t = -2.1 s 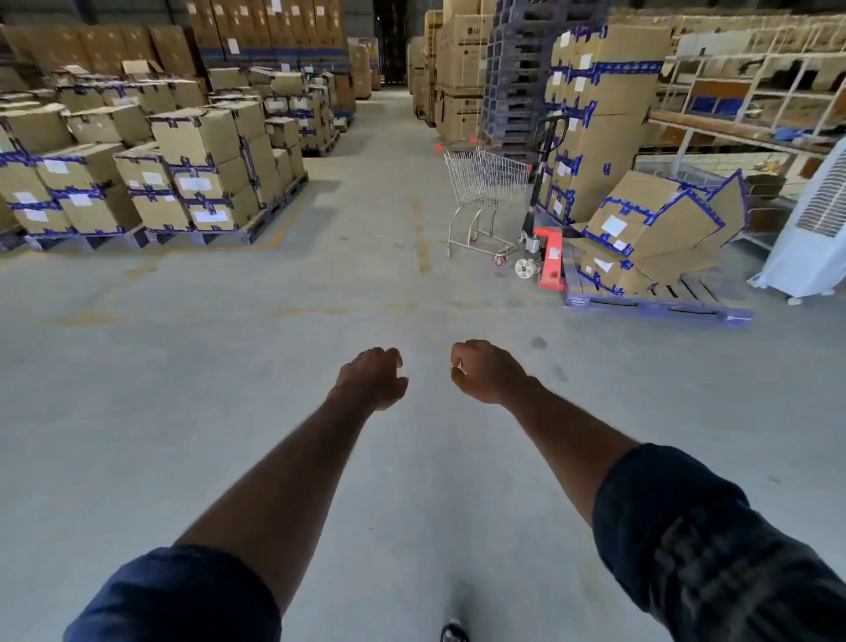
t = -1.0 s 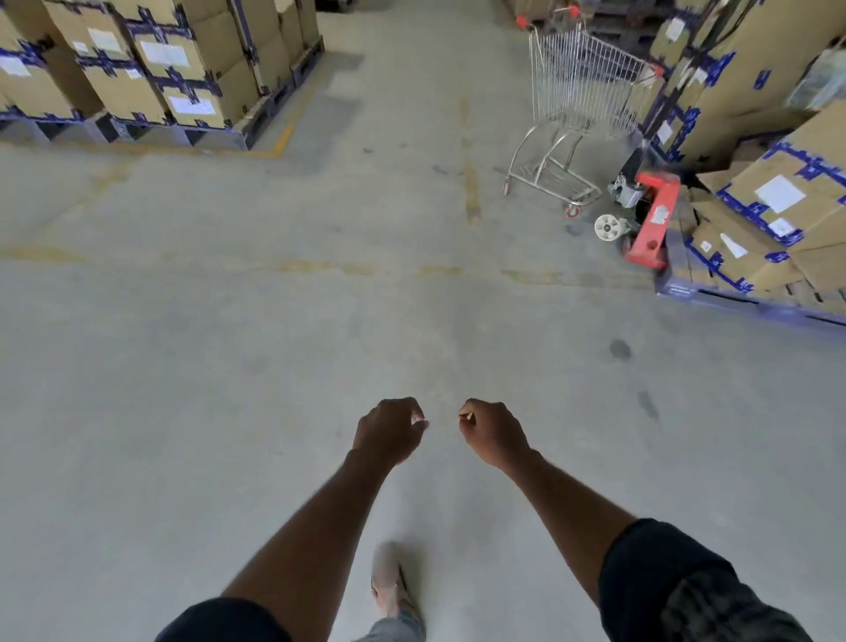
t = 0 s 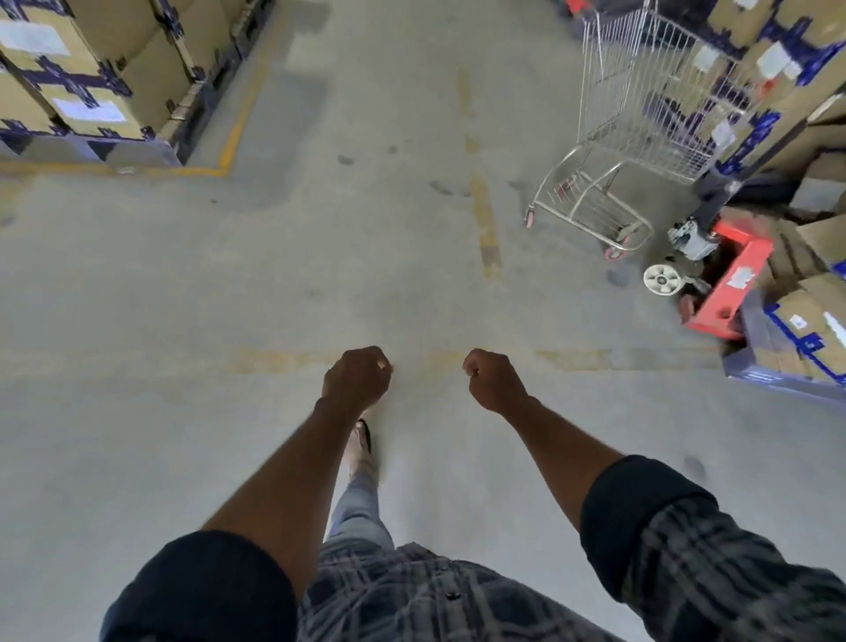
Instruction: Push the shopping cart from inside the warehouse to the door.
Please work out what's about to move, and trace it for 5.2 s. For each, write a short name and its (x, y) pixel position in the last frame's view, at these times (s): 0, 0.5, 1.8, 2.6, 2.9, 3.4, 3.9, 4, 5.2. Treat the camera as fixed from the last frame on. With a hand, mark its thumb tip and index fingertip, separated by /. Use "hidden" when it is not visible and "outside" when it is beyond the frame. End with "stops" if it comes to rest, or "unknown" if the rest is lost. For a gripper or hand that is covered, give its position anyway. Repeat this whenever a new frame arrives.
wire shopping cart with red corners: (641, 126) (641, 126) (641, 126) (653, 120) (647, 122) (598, 99) (537, 84) (528, 84) (491, 170)
left hand: (388, 368)/(386, 371) (412, 170)/(410, 169) outside outside outside outside outside outside (550, 3)/(556, 25)
right hand: (486, 383)/(469, 379) (451, 200)/(445, 199) outside outside outside outside outside outside (504, 6)/(498, 15)

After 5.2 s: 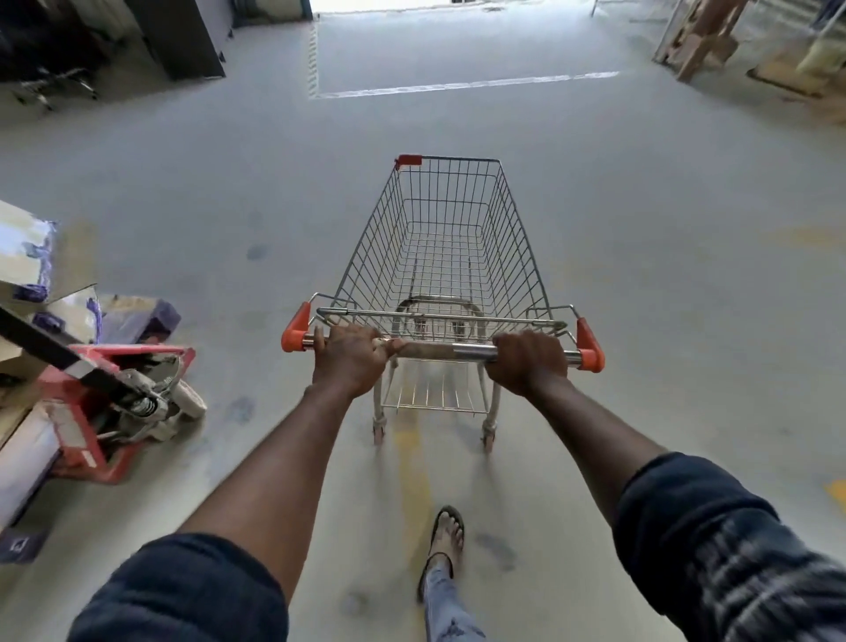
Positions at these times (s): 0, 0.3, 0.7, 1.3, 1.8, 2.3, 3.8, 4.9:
wire shopping cart with red corners: (443, 265) (438, 200) (430, 139) (448, 77) (471, 43) (490, 16) outside outside
left hand: (399, 337)/(377, 341) (410, 234)/(408, 242) (405, 136)/(403, 148) (415, 51)/(413, 61) (436, 11)/(436, 18) outside outside outside
right hand: (493, 354)/(500, 353) (495, 240)/(498, 245) (471, 145)/(471, 149) (465, 56)/(463, 65) (478, 15)/(476, 22) outside outside outside

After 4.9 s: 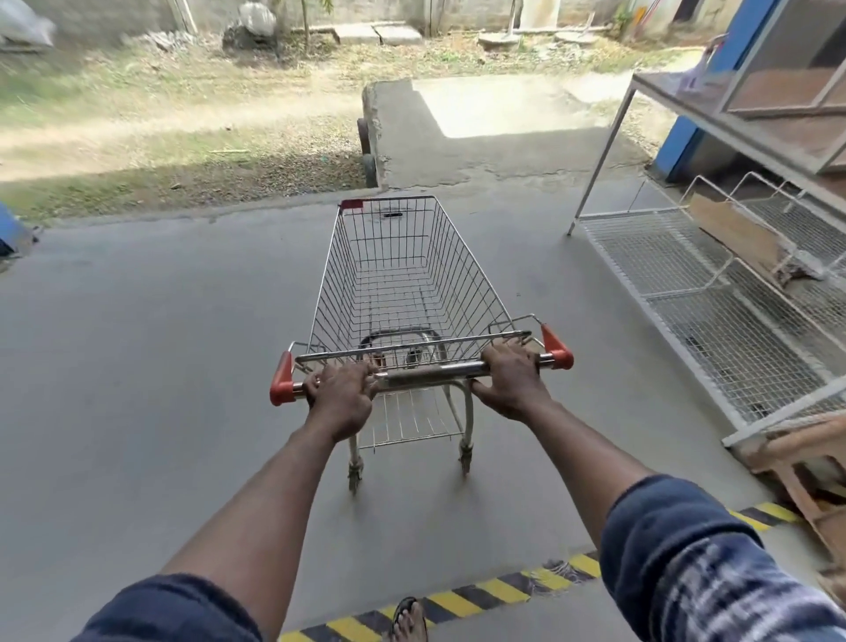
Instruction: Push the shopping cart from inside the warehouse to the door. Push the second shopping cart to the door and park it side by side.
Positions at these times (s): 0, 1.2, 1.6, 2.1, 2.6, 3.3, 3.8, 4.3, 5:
wire shopping cart with red corners: (400, 304) (411, 323) (411, 323) hidden hidden hidden hidden hidden hidden
left hand: (371, 381)/(376, 372) (256, 590)/(234, 539) outside unknown
right hand: (466, 381)/(485, 371) (383, 556)/(386, 523) outside outside unknown

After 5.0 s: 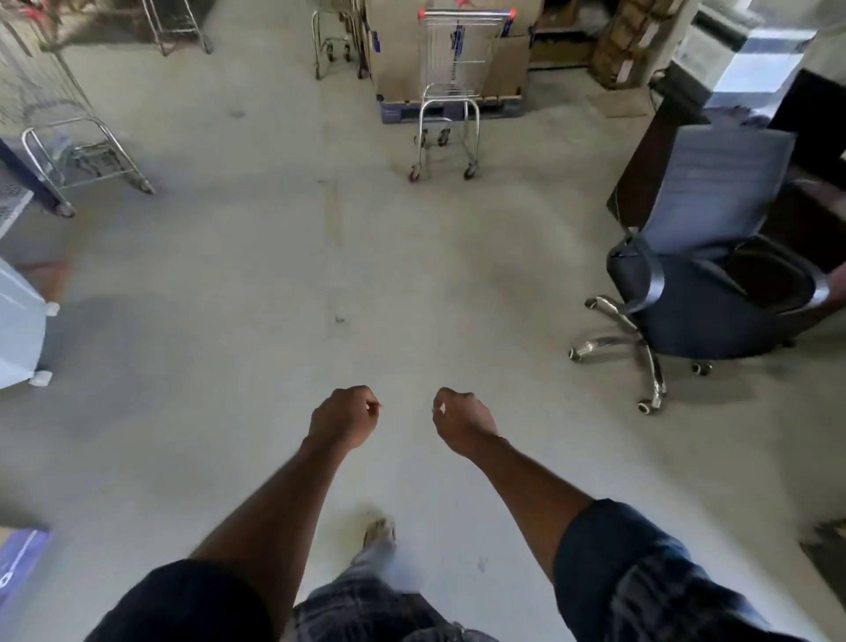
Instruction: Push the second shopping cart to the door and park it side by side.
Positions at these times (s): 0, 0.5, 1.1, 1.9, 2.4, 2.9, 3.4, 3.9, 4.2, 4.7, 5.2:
wire shopping cart with red corners: (453, 73) (453, 73) (453, 73) (453, 73) outside outside outside (370, 11) (367, 25) (366, 51) (357, 63)
left hand: (376, 406)/(374, 409) (438, 196)/(438, 199) (461, 94)/(459, 99) outside (452, 13)/(446, 19) (443, 18)/(440, 17) (420, 21)/(415, 25) (396, 37)/(388, 46) (394, 43)/(395, 61) (392, 56)/(396, 76) (385, 71)/(393, 88)
right hand: (438, 410)/(438, 412) (459, 221)/(462, 226) (488, 90)/(489, 93) outside/(485, 2) (483, 4)/(490, 19) (474, 4)/(482, 18) (443, 8)/(450, 19) (400, 11)/(398, 30) (385, 14)/(380, 42) (362, 49)/(363, 57) (366, 73)/(349, 74)

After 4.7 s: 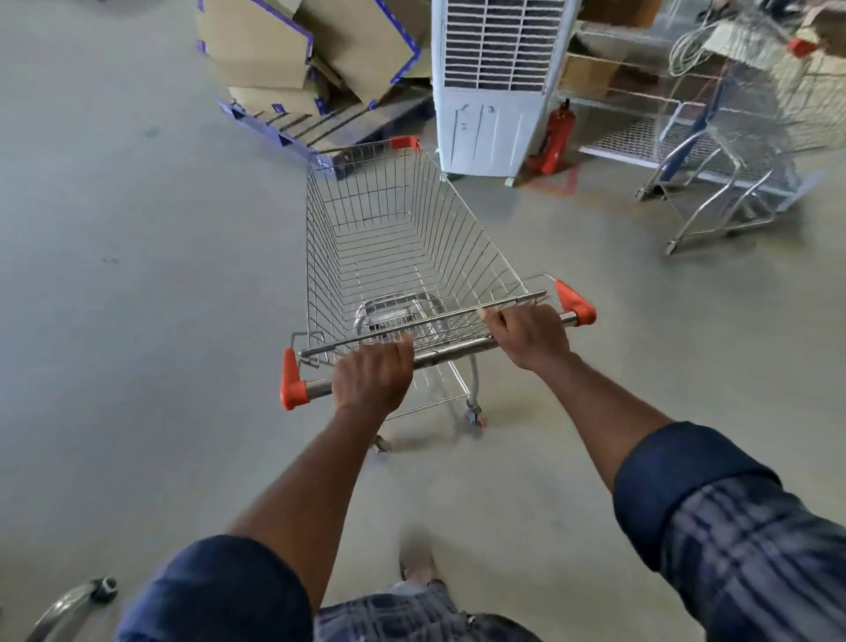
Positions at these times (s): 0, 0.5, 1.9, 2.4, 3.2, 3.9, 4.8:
wire shopping cart with red corners: (393, 265) (301, 205) (102, 63) (38, 19) outside outside outside
left hand: (410, 343)/(391, 359) (335, 288)/(306, 300) (145, 111)/(138, 123) (83, 53)/(78, 67) outside outside outside
right hand: (484, 308)/(509, 335) (375, 274)/(405, 262) (171, 93)/(193, 98) (108, 47)/(125, 50) outside outside outside

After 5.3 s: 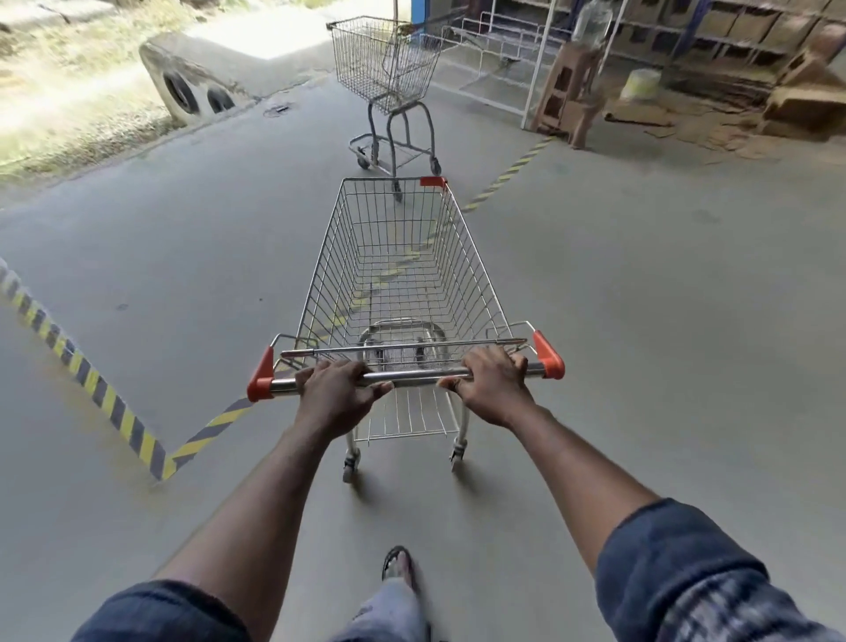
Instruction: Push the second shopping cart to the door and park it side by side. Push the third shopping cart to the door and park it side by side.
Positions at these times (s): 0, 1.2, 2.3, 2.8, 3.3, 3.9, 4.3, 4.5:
wire shopping cart with red corners: (400, 289) (448, 52) (374, 1) outside outside (348, 63) hidden hidden
left hand: (389, 382)/(367, 385) (455, 117)/(442, 127) (367, 64)/(360, 66) (350, 54)/(338, 51) (351, 69)/(332, 60) (318, 152)/(301, 169) (279, 245)/(283, 249) (226, 302)/(249, 303)
right hand: (441, 379)/(463, 370) (477, 121)/(485, 123) (389, 58)/(395, 65) (372, 54)/(373, 52) (357, 63)/(349, 46) (315, 153)/(321, 155) (263, 249)/(269, 242) (222, 311)/(218, 297)

